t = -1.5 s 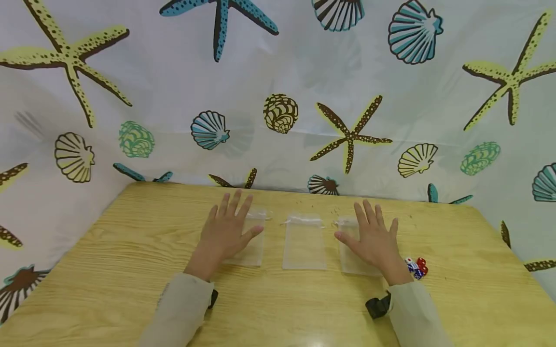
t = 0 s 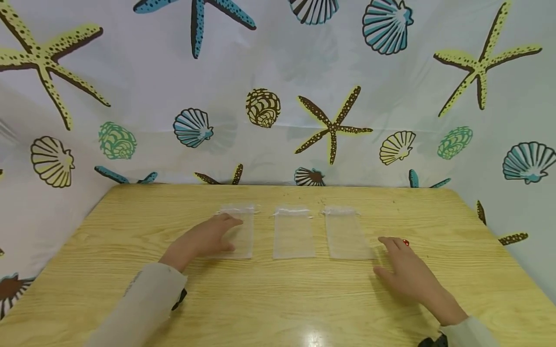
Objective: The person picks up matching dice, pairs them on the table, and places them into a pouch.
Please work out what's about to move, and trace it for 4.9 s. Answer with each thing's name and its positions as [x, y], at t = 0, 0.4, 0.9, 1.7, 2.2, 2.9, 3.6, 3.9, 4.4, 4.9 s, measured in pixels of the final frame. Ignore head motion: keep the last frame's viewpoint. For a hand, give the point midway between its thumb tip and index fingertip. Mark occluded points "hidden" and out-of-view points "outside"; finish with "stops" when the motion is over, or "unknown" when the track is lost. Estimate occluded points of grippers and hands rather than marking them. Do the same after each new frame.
blue die: [402, 256] [402, 256] [402, 256] [400, 265] [399, 265] [381, 265] [338, 268] [318, 273] [289, 289] [275, 305]
right hand: [351, 245] [367, 249] [374, 250] [371, 255] [371, 257] [355, 257] [317, 260] [300, 265] [275, 278] [261, 293]

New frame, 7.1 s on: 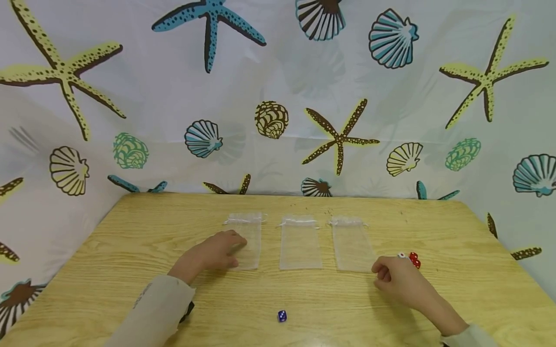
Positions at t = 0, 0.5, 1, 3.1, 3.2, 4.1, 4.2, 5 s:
blue die: hidden hidden hidden [392, 268] [389, 269] [328, 286] [322, 289] [291, 313]
right hand: [348, 268] [366, 261] [375, 260] [366, 261] [362, 262] [311, 278] [305, 281] [278, 301]

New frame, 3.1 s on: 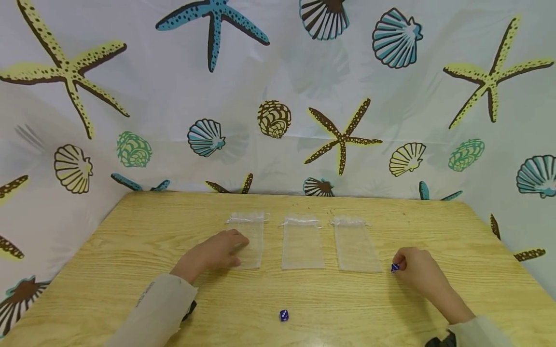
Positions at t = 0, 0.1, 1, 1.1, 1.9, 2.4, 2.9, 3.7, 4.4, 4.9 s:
blue die: [394, 268] [391, 269] [331, 286] [324, 289] [293, 312] stops
sheer white drawstring pouch: [246, 241] [246, 241] [246, 241] [246, 241] [246, 241] [246, 241] [245, 246] [251, 235] [271, 227] [293, 233]
right hand: [368, 261] [364, 261] [313, 277] [307, 280] [280, 300] [279, 302] [282, 290] [293, 258] [299, 237] [298, 226]

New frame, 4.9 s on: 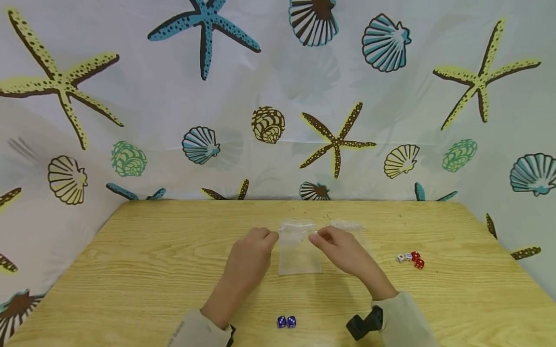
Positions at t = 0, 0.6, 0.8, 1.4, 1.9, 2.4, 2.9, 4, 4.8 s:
sheer white drawstring pouch: [289, 238] [299, 247] [306, 247] [317, 247] [321, 250] [309, 252] [303, 254] [299, 259] [303, 256]
left hand: [258, 234] [266, 238] [275, 243] [296, 259] [286, 244] [270, 223] [275, 235] [274, 239] [284, 238]
right hand: [294, 230] [298, 235] [299, 234] [304, 222] [307, 219] [299, 225] [293, 233] [294, 232] [294, 238]

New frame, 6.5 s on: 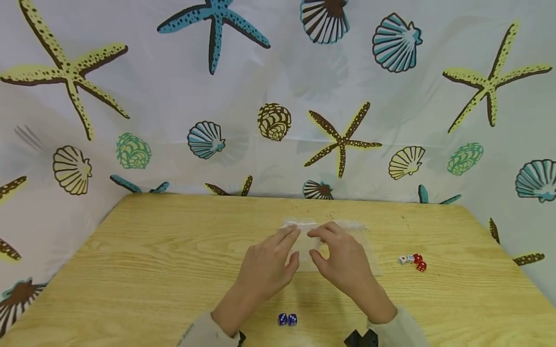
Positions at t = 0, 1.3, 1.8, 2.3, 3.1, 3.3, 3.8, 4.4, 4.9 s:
blue die: [293, 319] [293, 319] [293, 319] [292, 319] [293, 318] [294, 316] [300, 291] [309, 252] [305, 249]
right hand: [293, 237] [286, 277] [276, 306] [276, 308] [277, 305] [280, 303] [285, 281] [292, 246] [290, 242]

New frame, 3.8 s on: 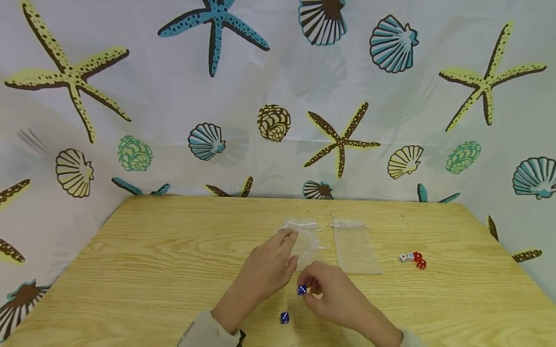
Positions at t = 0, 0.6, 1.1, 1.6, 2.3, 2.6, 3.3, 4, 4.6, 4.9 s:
blue die: [301, 289] [309, 251] [306, 248] [298, 251] [303, 243] [304, 247] stops
right hand: [286, 280] [293, 245] [291, 242] [295, 239] [293, 240] [294, 243] [295, 243] [288, 272] [273, 288] [270, 298]

